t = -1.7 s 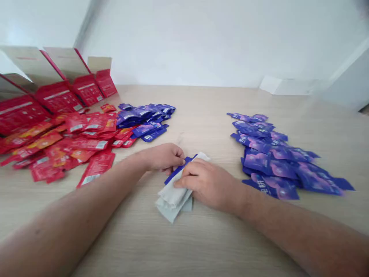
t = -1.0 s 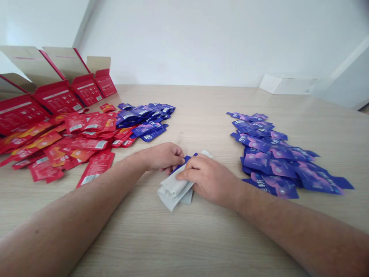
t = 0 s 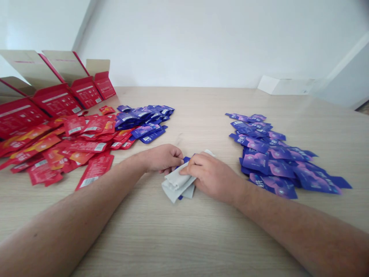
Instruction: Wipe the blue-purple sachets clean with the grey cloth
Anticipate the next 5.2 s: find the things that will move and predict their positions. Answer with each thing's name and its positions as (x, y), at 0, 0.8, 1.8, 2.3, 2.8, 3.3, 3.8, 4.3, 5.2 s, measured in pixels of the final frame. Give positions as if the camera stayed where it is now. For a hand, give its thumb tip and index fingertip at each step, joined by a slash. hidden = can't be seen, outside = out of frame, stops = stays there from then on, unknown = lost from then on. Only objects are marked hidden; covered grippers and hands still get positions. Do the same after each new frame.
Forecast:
blue-purple sachet: (182, 181) (179, 188) (178, 171) (178, 188) (182, 167) (178, 170) (179, 189) (182, 167) (179, 170)

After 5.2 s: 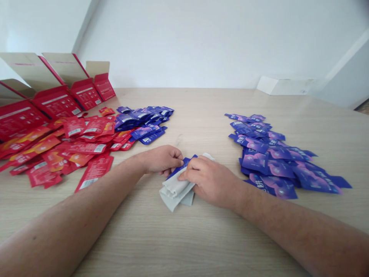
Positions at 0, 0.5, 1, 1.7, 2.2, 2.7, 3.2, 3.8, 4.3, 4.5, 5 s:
grey folded cloth: (178, 188) (183, 177) (179, 187) (179, 184) (177, 193) (181, 181) (179, 185) (180, 185) (182, 178) (177, 194) (181, 181)
blue-purple sachet: (178, 171) (178, 189) (179, 171) (182, 167) (175, 174) (181, 181) (178, 169) (178, 170) (178, 190) (176, 174) (181, 182)

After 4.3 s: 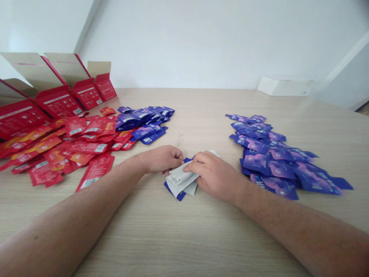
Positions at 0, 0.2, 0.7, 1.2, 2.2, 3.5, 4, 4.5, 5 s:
grey folded cloth: (183, 178) (177, 194) (181, 181) (181, 182) (178, 190) (185, 175) (184, 177) (188, 165) (185, 177)
blue-purple sachet: (179, 190) (176, 174) (181, 182) (181, 183) (177, 172) (178, 189) (177, 190) (154, 137) (152, 132)
left hand: (185, 167)/(181, 169) (186, 166)/(182, 169) (185, 166)/(181, 169) (185, 166)/(181, 169) (185, 166)/(181, 169) (185, 166)/(182, 168) (185, 167)/(181, 169) (154, 126)/(149, 131) (149, 128)/(146, 130)
right hand: (196, 177)/(184, 174) (192, 185)/(181, 184) (195, 178)/(184, 176) (195, 179)/(183, 176) (193, 184)/(181, 182) (197, 175)/(185, 171) (197, 175)/(186, 172) (204, 162)/(191, 158) (202, 171)/(187, 167)

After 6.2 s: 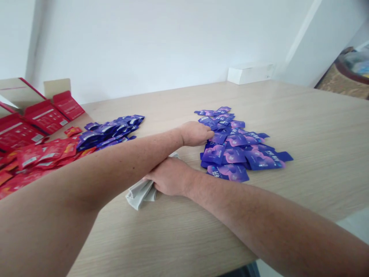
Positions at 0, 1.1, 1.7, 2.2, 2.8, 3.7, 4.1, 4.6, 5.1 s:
grey folded cloth: (142, 191) (146, 188) (161, 147) (140, 177) (138, 188) (131, 197) (126, 205) (131, 195) (121, 216)
blue-purple sachet: (217, 138) (123, 168) (138, 177) (135, 195) (127, 195) (129, 184) (124, 191) (131, 181) (124, 193)
left hand: (207, 140)/(208, 138) (118, 157)/(117, 162) (136, 172)/(132, 175) (134, 179)/(133, 184) (135, 177)/(133, 183) stops
right hand: (152, 180)/(145, 177) (156, 177)/(148, 177) (170, 144)/(163, 142) (152, 171)/(141, 169) (148, 180)/(135, 183) (143, 186)/(130, 191) (137, 193)/(126, 198) (141, 189)/(129, 192) (133, 201)/(124, 204)

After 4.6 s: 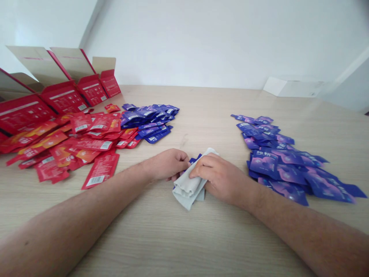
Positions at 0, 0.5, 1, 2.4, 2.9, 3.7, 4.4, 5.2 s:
grey folded cloth: (191, 185) (185, 204) (189, 191) (187, 197) (189, 189) (187, 198) stops
blue-purple sachet: (187, 170) (180, 181) (183, 175) (182, 178) (184, 174) (182, 178) stops
right hand: (202, 181)/(190, 181) (196, 192)/(187, 193) (200, 184)/(189, 185) (198, 188)/(189, 189) (202, 185)/(190, 184) (200, 188)/(190, 188) stops

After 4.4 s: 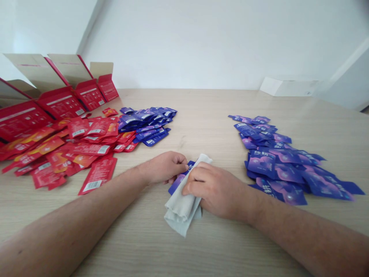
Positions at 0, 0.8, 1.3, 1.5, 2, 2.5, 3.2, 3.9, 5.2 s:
grey folded cloth: (184, 203) (184, 203) (187, 191) (183, 204) (186, 191) (182, 203) (185, 196) (186, 193) (185, 196)

